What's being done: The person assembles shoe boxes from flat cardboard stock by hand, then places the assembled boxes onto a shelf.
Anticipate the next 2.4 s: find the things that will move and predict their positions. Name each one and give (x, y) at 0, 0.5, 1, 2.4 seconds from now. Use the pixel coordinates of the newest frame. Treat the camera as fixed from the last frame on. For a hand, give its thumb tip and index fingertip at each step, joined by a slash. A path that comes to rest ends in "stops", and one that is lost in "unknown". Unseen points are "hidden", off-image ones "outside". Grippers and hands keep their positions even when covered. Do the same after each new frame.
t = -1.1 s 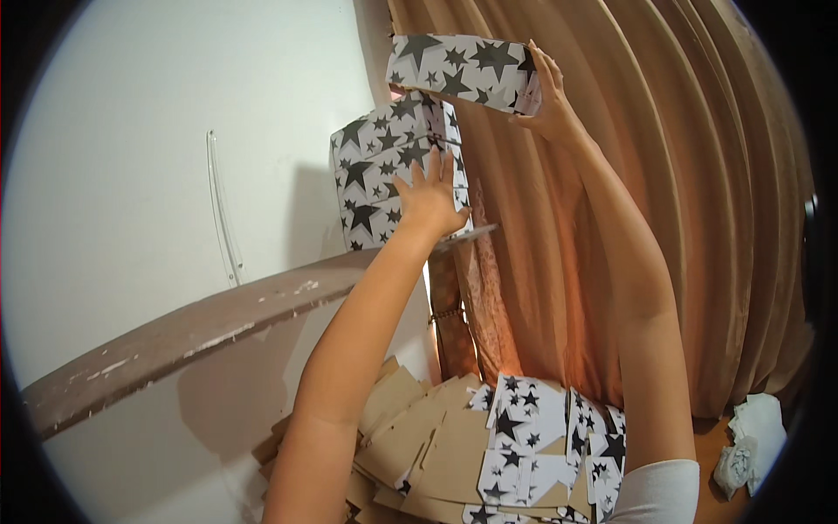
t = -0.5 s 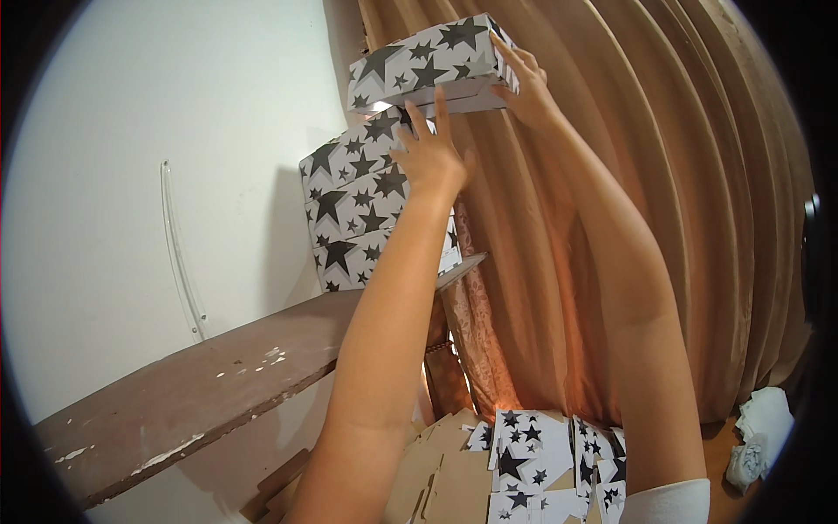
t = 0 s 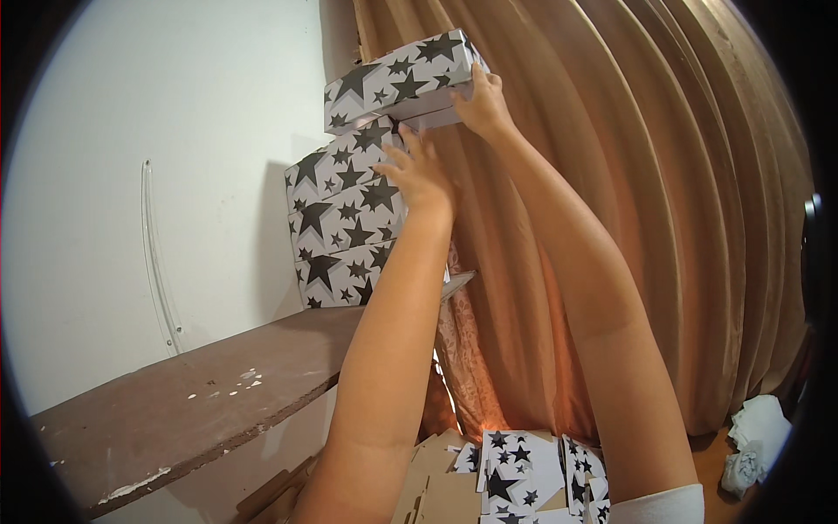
white shoe box with black stars: (403, 83) (371, 97) (362, 106) (345, 110)
left hand: (447, 184)/(420, 129) (417, 229)/(399, 182) (400, 247)/(400, 187) (420, 244)/(401, 201)
right hand: (457, 96)/(474, 61) (392, 122)/(424, 82) (390, 120)/(381, 100) (385, 133)/(401, 106)

